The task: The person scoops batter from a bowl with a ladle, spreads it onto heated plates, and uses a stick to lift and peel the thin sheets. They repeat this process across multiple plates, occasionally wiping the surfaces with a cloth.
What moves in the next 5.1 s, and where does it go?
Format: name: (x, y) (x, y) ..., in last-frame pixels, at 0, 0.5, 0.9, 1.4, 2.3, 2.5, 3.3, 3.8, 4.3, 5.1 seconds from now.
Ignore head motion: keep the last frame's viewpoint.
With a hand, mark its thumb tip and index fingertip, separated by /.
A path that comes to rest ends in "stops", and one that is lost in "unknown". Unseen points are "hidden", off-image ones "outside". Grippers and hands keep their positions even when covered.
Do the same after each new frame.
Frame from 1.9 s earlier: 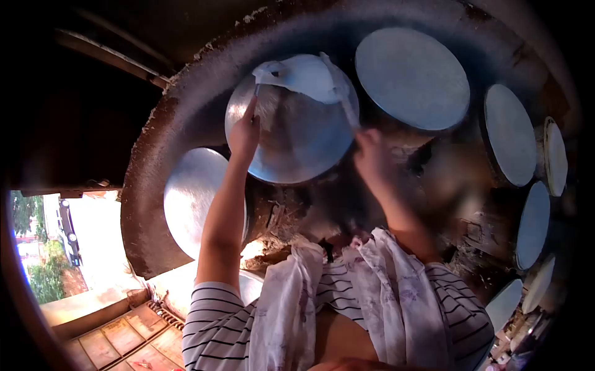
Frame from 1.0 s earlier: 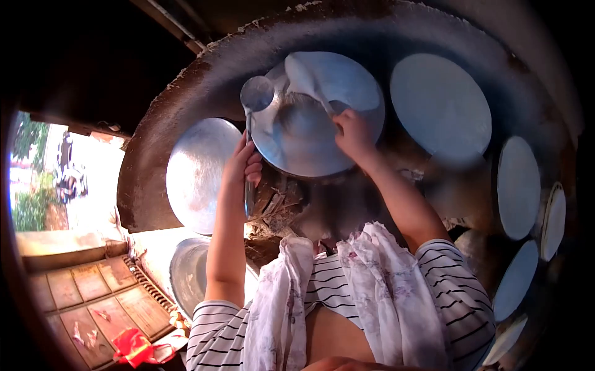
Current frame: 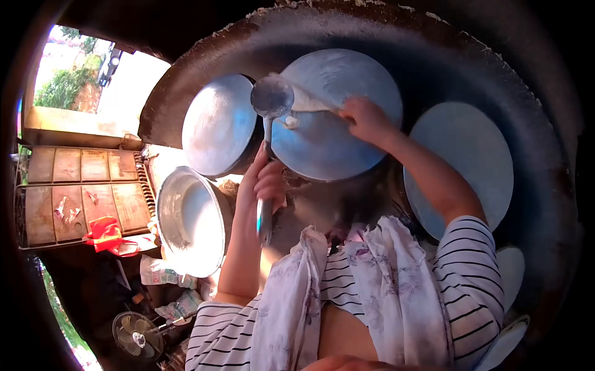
metal ladle: (268, 144) (236, 144) (223, 156) (263, 177) (179, 198) (177, 201) (256, 167) (299, 143) (289, 151) (175, 138)
long flat wooden stick: (318, 100) (317, 113) (318, 119) (345, 106) (273, 188) (296, 197) (368, 186) (370, 160) (357, 189) (305, 191)
left hand: (262, 150)/(259, 174) (236, 162)/(236, 140) (227, 169)/(223, 151) (274, 196)/(264, 175) (180, 210)/(180, 184) (180, 211)/(178, 187) (258, 186)/(264, 160) (301, 143)/(300, 141) (295, 142)/(287, 155) (174, 131)/(169, 142)
right hand: (356, 125)/(345, 120) (363, 128)/(355, 126) (368, 127)/(358, 122) (382, 105)/(374, 97) (267, 200)/(276, 193) (288, 210)/(299, 202) (375, 228)/(377, 215) (379, 197)/(386, 182) (349, 218)/(357, 205) (304, 219)/(310, 206)

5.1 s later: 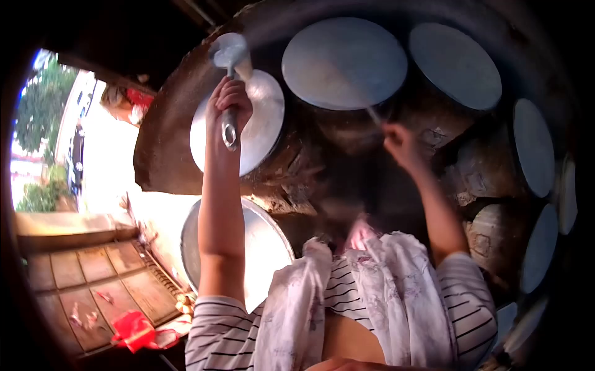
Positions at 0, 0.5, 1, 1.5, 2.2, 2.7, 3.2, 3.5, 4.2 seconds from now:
metal ladle: (230, 82) (235, 99) (218, 102) (200, 118) (174, 149) (176, 146) (174, 150) (167, 163) (179, 183)
long flat wooden stick: (372, 113) (268, 99) (259, 97) (263, 93) (247, 91) (248, 102) (215, 115) (218, 98) (213, 127)
left hand: (226, 75)/(220, 89) (233, 98)/(234, 111) (220, 101)/(218, 101) (202, 117)/(200, 111) (173, 151)/(177, 165) (181, 149)/(188, 158) (177, 150)/(172, 146) (174, 161)/(167, 160) (191, 176)/(179, 184)
right hand: (384, 141)/(383, 127) (288, 127)/(283, 112) (281, 125)/(272, 117) (280, 109)/(273, 104) (272, 103)/(262, 99) (277, 110)/(265, 107) (243, 110)/(235, 111) (242, 89)/(234, 91) (242, 102)/(235, 105)

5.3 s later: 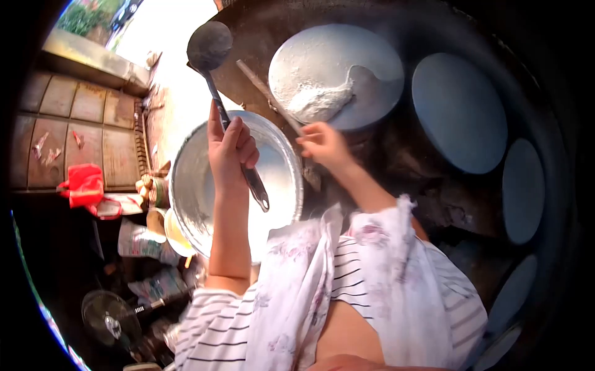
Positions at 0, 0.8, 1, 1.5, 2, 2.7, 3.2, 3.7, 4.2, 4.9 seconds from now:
metal ladle: (221, 109) (204, 141) (228, 121) (340, 81) (348, 81) (320, 111) (264, 194) hidden hidden hidden
long flat wooden stick: (277, 104) (345, 166) (379, 145) (392, 102) (399, 107) (386, 118) (402, 242) outside outside outside
left hand: (237, 122)/(219, 100) (217, 159)/(204, 129) (245, 144)/(231, 112) (353, 97)/(339, 69) (349, 76)/(344, 87) (306, 109)/(297, 132) (291, 195)/(291, 199) (431, 229)/(428, 221) (421, 313)/(420, 312) outside
right hand: (305, 144)/(304, 133) (346, 185)/(350, 175) (381, 162)/(382, 153) (403, 129)/(402, 119) (409, 133)/(407, 121) (394, 145)/(390, 131) (394, 277)/(400, 266) outside outside outside

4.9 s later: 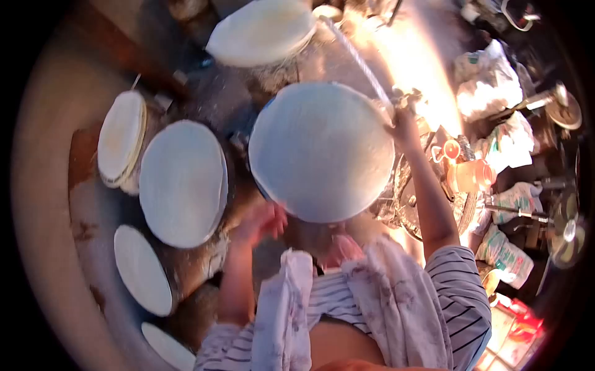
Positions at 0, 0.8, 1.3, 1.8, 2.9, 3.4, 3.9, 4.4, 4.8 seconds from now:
metal ladle: hidden hidden hidden hidden hidden outside outside outside (370, 366)
long flat wooden stick: (364, 72) (369, 66) (477, 88) outside (264, 27) (227, 360) outside outside outside
thin round cooked sheet: (322, 151) (324, 146) (347, 169) (223, 21) (241, 41) (241, 41) hidden hidden hidden
left hand: (272, 207)/(283, 211) (271, 99)/(265, 102) (273, 164)/(268, 158) (157, 4)/(155, 9) (205, 276)/(190, 268) outside (369, 369)/outside outside (367, 365)/(369, 364)
right hand: (387, 124)/(396, 121) (391, 116)/(399, 115) (433, 151)/(450, 158) outside (270, 80)/(268, 79) (270, 351)/(272, 353) outside outside outside

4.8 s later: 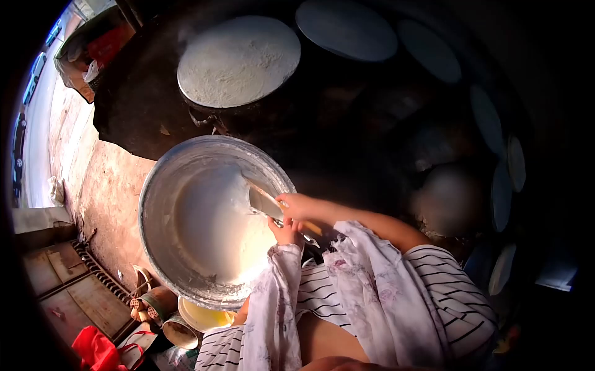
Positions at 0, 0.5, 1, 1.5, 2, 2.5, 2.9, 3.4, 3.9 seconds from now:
metal ladle: (270, 215) (272, 202) (267, 201) (267, 201) (214, 225) (243, 204) (254, 209) outside (196, 315)
long flat wooden stick: (281, 206) (287, 202) (278, 204) (284, 198) (257, 181) (268, 209) (295, 221) (284, 339) (278, 263)
left hand: (286, 217)/(270, 213) (281, 200)/(266, 204) (277, 205)/(262, 209) (284, 201)/(267, 204) (227, 232)/(214, 221) (252, 207)/(245, 201) (254, 211)/(258, 226) unknown
right hand: (286, 212)/(277, 202) (342, 106)/(340, 108) (343, 101)/(340, 102) (299, 207)/(301, 216) (288, 193)/(286, 188) (294, 221)/(293, 219) (315, 232)/(305, 229) (344, 339)/(290, 324) (335, 283)/(317, 283)

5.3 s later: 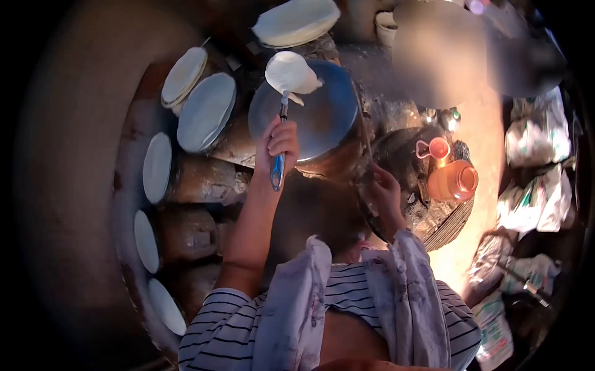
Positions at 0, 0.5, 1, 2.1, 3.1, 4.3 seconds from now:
metal ladle: (284, 109) (307, 98) (288, 85) (241, 106) (248, 131) (210, 137)
long flat wooden stick: (366, 148) (339, 118) (324, 122) (301, 90) (294, 90) (303, 112)
left hand: (277, 116)/(273, 132) (310, 104)/(311, 92) (285, 100)/(290, 85) (240, 122)/(242, 107) (243, 140)/(245, 139) (201, 145)/(195, 155)
right hand: (370, 182)/(371, 167) (336, 157)/(342, 145) (310, 161)/(313, 148) (308, 124)/(307, 115) (322, 103)/(314, 98) (351, 109)/(340, 105)

